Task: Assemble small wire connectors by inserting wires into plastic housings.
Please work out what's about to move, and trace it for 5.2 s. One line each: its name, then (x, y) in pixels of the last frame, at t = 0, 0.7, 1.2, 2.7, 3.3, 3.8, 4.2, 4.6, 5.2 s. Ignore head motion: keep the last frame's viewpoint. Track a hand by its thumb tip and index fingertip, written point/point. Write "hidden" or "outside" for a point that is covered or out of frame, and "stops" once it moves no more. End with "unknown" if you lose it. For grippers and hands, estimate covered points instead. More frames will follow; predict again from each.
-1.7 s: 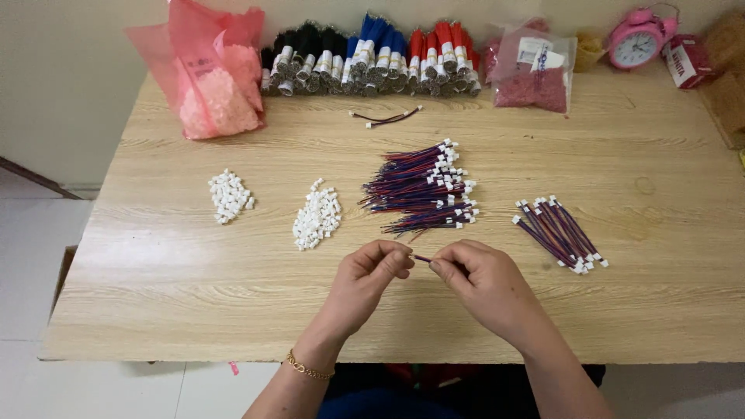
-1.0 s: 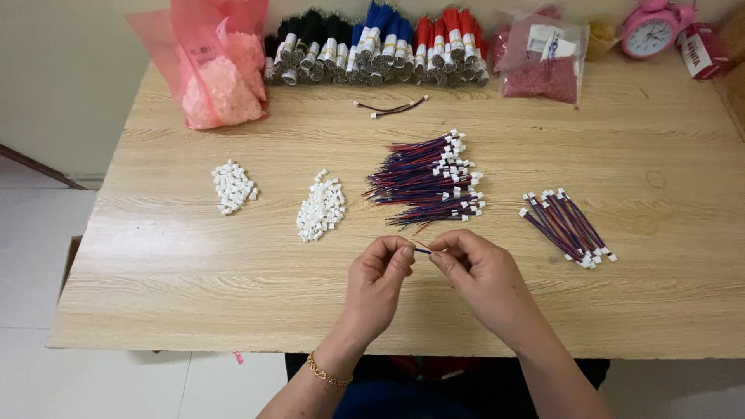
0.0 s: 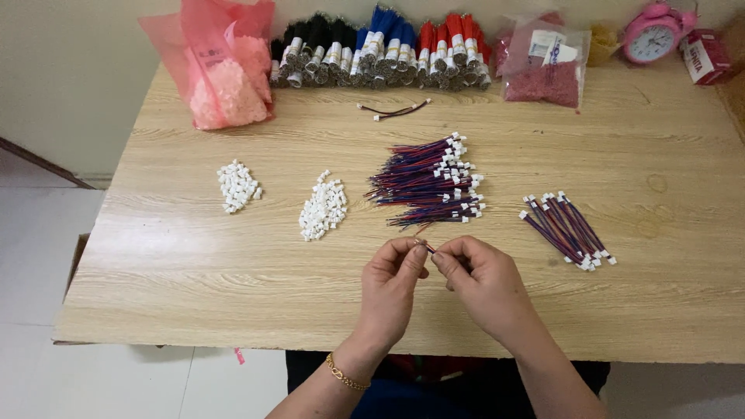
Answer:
left hand: (422, 250)/(424, 247) (415, 245)/(414, 245) (411, 248)/(416, 241) (407, 250)/(413, 256) (394, 250)/(402, 236) (403, 260)/(411, 243) (348, 214)/(341, 209) (343, 207)/(341, 209) (384, 232)/(387, 225)
right hand: (436, 258)/(437, 263) (436, 257)/(432, 249) (436, 258)/(433, 255) (426, 260)/(420, 260) (429, 255)/(432, 267) (426, 261)/(428, 270) (427, 258)/(433, 272) (430, 257)/(433, 269) (444, 266)/(440, 271)

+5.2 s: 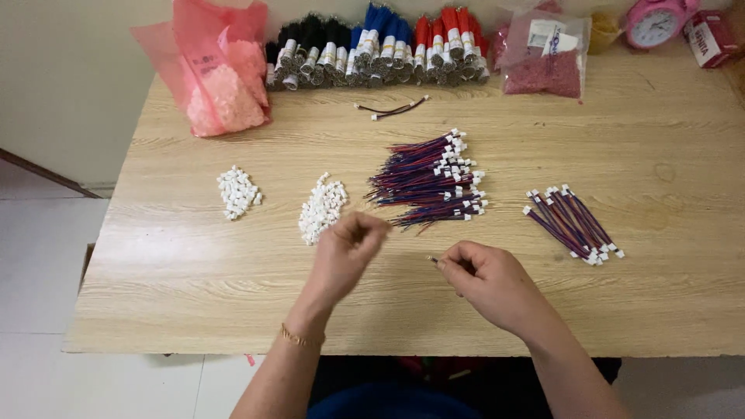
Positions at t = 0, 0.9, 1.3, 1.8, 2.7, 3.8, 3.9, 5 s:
red, blue and black wire harness: (438, 262) (433, 275) (433, 274) (434, 276) (436, 268) (555, 249) stops
red, blue and black wire harness: hidden hidden hidden hidden hidden (434, 222) (436, 221) (462, 260)
left hand: (385, 236)/(387, 228) (412, 269)/(422, 261) (413, 271)/(422, 262) (419, 273)/(427, 266) (422, 267)/(429, 261) (414, 225)/(412, 218) (414, 226)/(408, 205) (417, 264)/(418, 272)
right hand: (447, 268)/(443, 273) (445, 283)/(445, 295) (443, 277)/(445, 291) (441, 279)/(445, 290) (441, 272)/(440, 281) (457, 215)/(461, 207) (461, 214)/(463, 206) (498, 261)/(496, 245)

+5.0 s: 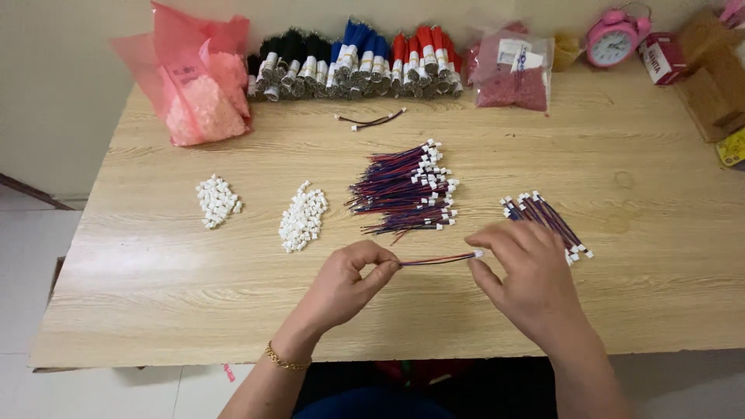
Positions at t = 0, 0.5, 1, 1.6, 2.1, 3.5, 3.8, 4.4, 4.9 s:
red, blue and black wire harness: (438, 260) (415, 259) (413, 252) (416, 253) (416, 254) (404, 254) (403, 257) (408, 250) (403, 255)
left hand: (395, 264)/(396, 271) (402, 257)/(407, 248) (403, 253)/(404, 248) (405, 252)/(409, 256) (406, 255)/(407, 249) (391, 257)/(393, 249) (392, 255)/(395, 252) (389, 255)/(394, 250) (390, 257)/(396, 259)
right hand: (472, 260)/(470, 244) (426, 261)/(421, 261) (427, 257)/(424, 260) (424, 262)/(422, 268) (426, 262)/(424, 269) (410, 260)/(406, 259) (407, 264)/(406, 260) (417, 255)/(416, 262) (411, 259)/(412, 264)

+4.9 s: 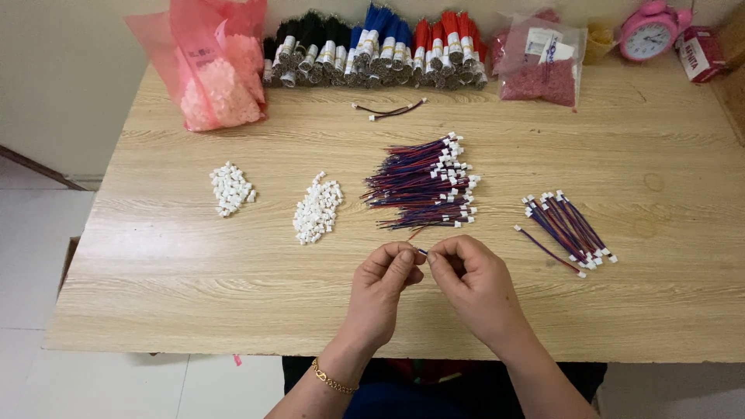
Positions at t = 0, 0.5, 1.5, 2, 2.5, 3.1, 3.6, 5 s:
red, blue and black wire harness: (424, 253) (425, 256) (402, 254) (413, 256) (420, 256) (436, 266) (433, 266) (431, 274)
white plastic connector housing: hidden hidden hidden hidden hidden (414, 252) (410, 261) (420, 269)
left hand: (410, 254)/(416, 256) (414, 258)/(415, 258) (394, 253)/(393, 257) (324, 230)/(323, 228) (327, 228)/(324, 228) (409, 257)/(414, 248) (407, 260)/(419, 252) (416, 272)/(423, 262)
right hand: (433, 258)/(433, 262) (432, 260)/(433, 264) (408, 258)/(407, 262) (417, 260)/(418, 268) (429, 259)/(425, 263) (446, 271)/(443, 277) (441, 268)/(441, 280) (440, 277)/(444, 288)

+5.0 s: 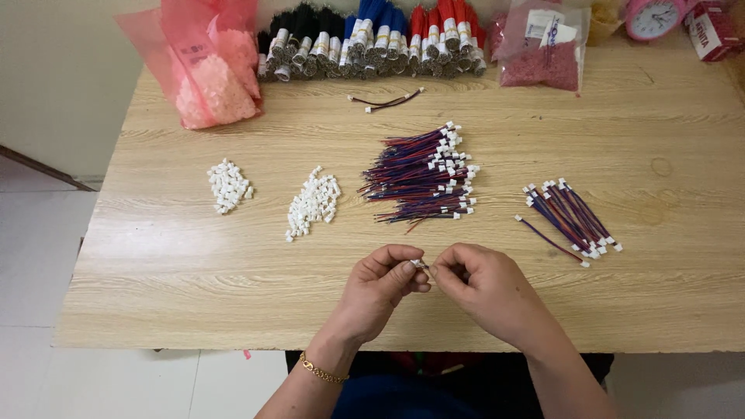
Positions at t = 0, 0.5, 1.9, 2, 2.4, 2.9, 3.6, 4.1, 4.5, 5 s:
red, blue and black wire harness: (428, 268) (428, 266) (429, 266) (430, 266) (430, 268) (431, 266) (501, 260) (546, 256) stops
red, blue and black wire harness: hidden hidden hidden hidden hidden hidden hidden (425, 217) (447, 219) (455, 257)
left hand: (413, 266)/(420, 256) (414, 267)/(420, 256) (415, 266)/(420, 255) (414, 268)/(420, 256) (416, 268)/(423, 259) (418, 266)/(425, 258) (412, 226)/(405, 213) (402, 216)/(398, 212) (387, 208)/(385, 199) (447, 262)/(463, 256)
right hand: (437, 271)/(442, 282) (437, 271)/(440, 281) (436, 271)/(442, 278) (436, 271)/(441, 278) (437, 272)/(440, 279) (436, 267)/(436, 273) (509, 225)/(517, 216) (445, 226)/(453, 220) (480, 226)/(482, 220) (470, 267)/(477, 240)

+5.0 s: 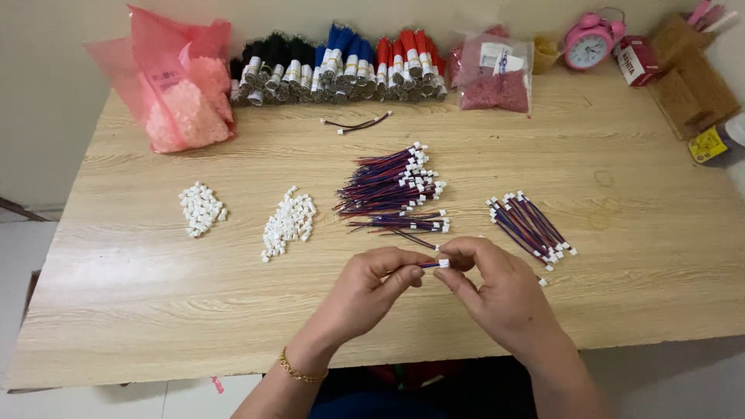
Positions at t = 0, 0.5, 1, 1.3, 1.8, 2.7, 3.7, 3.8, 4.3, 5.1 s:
red, blue and black wire harness: (427, 265) (428, 267) (400, 282) (403, 271) (399, 271) (399, 269) (394, 272) (392, 271) (388, 273) (395, 273)
left hand: (419, 271)/(434, 264) (385, 277)/(387, 285) (391, 281)/(396, 286) (376, 266)/(385, 264) (390, 273)/(391, 273) (387, 274)/(390, 278) (386, 271)/(388, 275) (384, 271)/(385, 272) (306, 240)/(300, 238) (363, 267)/(368, 252)
right hand: (441, 275)/(446, 249) (446, 273)/(457, 242) (408, 284)/(404, 283) (411, 276)/(409, 275) (409, 274)/(404, 273) (405, 275)/(401, 278) (399, 278)/(395, 278) (398, 276)/(395, 276) (393, 277)/(395, 284) (404, 280)/(399, 280)

